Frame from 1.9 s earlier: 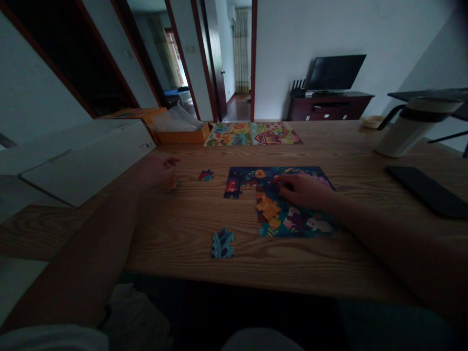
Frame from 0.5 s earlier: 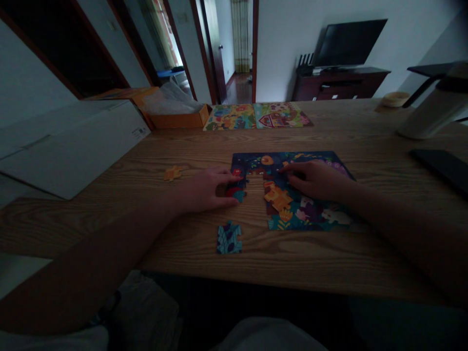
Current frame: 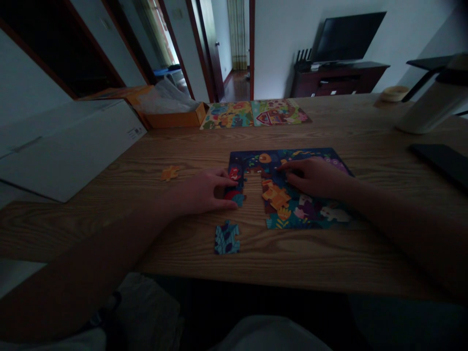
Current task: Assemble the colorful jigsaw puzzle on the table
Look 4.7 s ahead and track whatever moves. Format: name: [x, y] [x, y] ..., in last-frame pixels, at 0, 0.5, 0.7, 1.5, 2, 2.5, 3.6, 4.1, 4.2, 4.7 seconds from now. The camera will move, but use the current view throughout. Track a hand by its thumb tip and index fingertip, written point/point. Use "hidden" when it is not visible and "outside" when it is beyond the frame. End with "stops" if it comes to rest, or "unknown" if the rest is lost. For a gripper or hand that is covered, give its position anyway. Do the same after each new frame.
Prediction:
blue leafy puzzle piece with orange back: [170, 173] [170, 173] [170, 173] [170, 173] hidden hidden [208, 184] stops
teal leaf corner puzzle piece: [227, 238] [227, 238] [227, 238] [227, 238] [227, 238] [227, 238] [227, 238] [231, 229] [233, 229] [234, 213]
brown puzzle piece with orange back: [271, 192] [271, 192] [271, 192] [255, 195] [258, 192] [272, 177] stops
left hand: [237, 206]/[239, 187] [235, 203]/[238, 183] [233, 204]/[235, 187] [235, 205]/[245, 187] [204, 184]/[203, 166] unknown
right hand: [287, 175]/[278, 172] [288, 176]/[278, 172] [293, 169]/[283, 167] [259, 189]/[247, 195] [270, 199]/[253, 190] [285, 184]/[274, 174] [287, 180]/[278, 171] [284, 182]/[276, 173] stops

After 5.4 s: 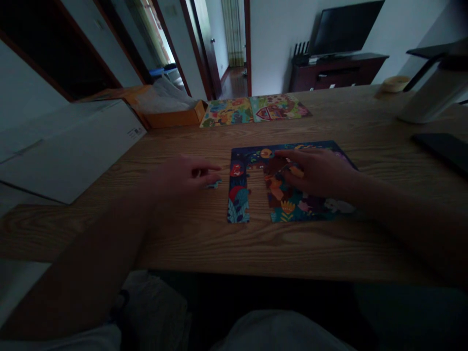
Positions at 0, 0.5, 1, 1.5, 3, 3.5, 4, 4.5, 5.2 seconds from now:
blue leafy puzzle piece with orange back: [214, 183] [211, 181] [208, 183] [223, 150] hidden hidden hidden hidden [205, 162]
brown puzzle piece with orange back: [274, 165] [281, 143] [292, 128] [293, 138] [263, 159] [257, 160] [252, 175] [253, 175] [257, 173]
left hand: [221, 178]/[219, 172] [211, 187]/[211, 177] [209, 191]/[204, 178] [223, 159]/[223, 154] [256, 165]/[251, 154] [253, 162]/[246, 164] [250, 184]/[247, 173] [249, 187]/[252, 172] [253, 182]/[257, 171]
right hand: [283, 173]/[274, 156] [287, 157]/[284, 134] [300, 135]/[296, 128] [299, 140]/[302, 136] [271, 160]/[262, 152] [272, 156]/[268, 153] [280, 166]/[270, 159] [280, 169]/[270, 162] [278, 172]/[267, 167]

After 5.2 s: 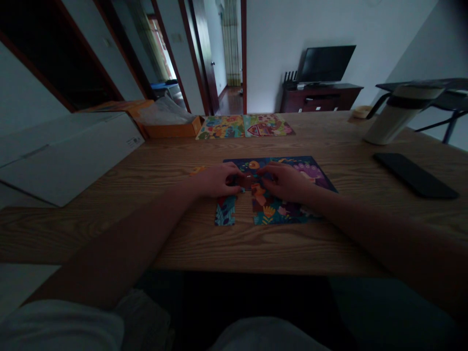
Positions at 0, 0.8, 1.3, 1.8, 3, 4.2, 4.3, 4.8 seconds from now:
brown puzzle piece with orange back: hidden hidden [275, 184] [280, 181] [258, 199] [258, 197] [267, 192] [277, 183]
left hand: [241, 191]/[246, 180] [242, 195]/[246, 179] [249, 191]/[248, 172] [259, 194]/[260, 182] [252, 195]/[252, 183] [234, 189]/[240, 181] [236, 188]/[240, 182] [235, 191]/[237, 179]
right hand: [263, 182]/[254, 177] [264, 184]/[253, 179] [277, 184]/[271, 178] [282, 188]/[282, 180] [268, 195]/[256, 190] [270, 202]/[260, 201] [276, 198]/[268, 195] [283, 194]/[274, 190]

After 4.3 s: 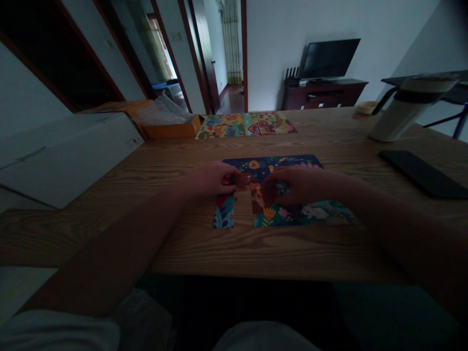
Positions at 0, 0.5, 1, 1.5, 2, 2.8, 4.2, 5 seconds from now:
brown puzzle piece with orange back: [268, 193] [278, 183] [278, 182] [278, 183] [278, 182] hidden hidden hidden
left hand: [236, 189]/[240, 182] [235, 192]/[236, 179] [246, 191]/[246, 182] [247, 191]/[246, 182] [245, 190]/[244, 182] [238, 190]/[242, 180] [220, 199]/[235, 186] [203, 178]/[200, 170]
right hand: [277, 199]/[268, 195] [284, 195]/[275, 191] [282, 194]/[273, 190] [282, 195]/[273, 191] [282, 194]/[273, 190] [254, 208]/[236, 188] [255, 202]/[235, 191] unknown

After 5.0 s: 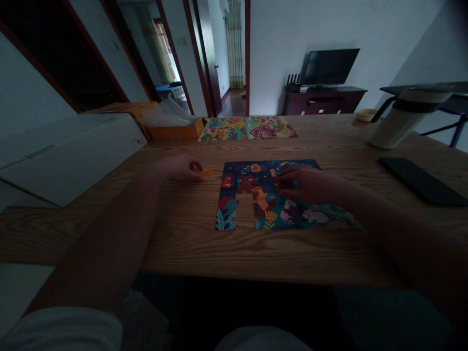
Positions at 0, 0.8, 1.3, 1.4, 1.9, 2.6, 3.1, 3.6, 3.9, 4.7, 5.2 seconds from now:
brown puzzle piece with orange back: hidden [289, 170] [268, 181] [263, 185] [252, 189] [252, 189] [249, 211] [249, 212] [249, 214] [252, 193] [271, 175]
left hand: [205, 179]/[203, 172] [207, 176]/[205, 169] [257, 194]/[265, 178] [260, 199]/[269, 181] [252, 206]/[250, 192] [249, 189]/[255, 180] [248, 202]/[253, 204] [248, 231]/[251, 209] [242, 231]/[249, 218] [246, 207]/[252, 185] [212, 178]/[208, 166]

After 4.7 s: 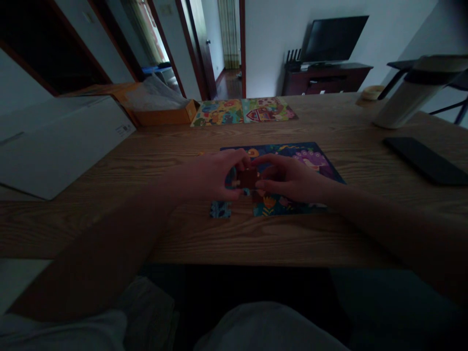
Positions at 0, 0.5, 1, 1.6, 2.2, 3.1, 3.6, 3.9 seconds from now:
blue leafy puzzle piece with orange back: [203, 154] [204, 156] [212, 156] [236, 172] [248, 174] [242, 206] stops
brown puzzle piece with orange back: [248, 178] [268, 159] [266, 162] [268, 164] stops
left hand: [242, 194]/[248, 170] [207, 165]/[202, 152] [211, 155]/[211, 149] [232, 175]/[238, 164] [246, 182]/[251, 162] [217, 209]/[216, 197] [234, 207]/[222, 197] [234, 206]/[221, 196]
right hand: [257, 187]/[248, 173] [273, 163]/[269, 155] [273, 165]/[270, 159] [273, 168]/[271, 162] [256, 187]/[258, 194] [252, 199]/[242, 197] [253, 208]/[246, 204] [251, 219]/[243, 203]

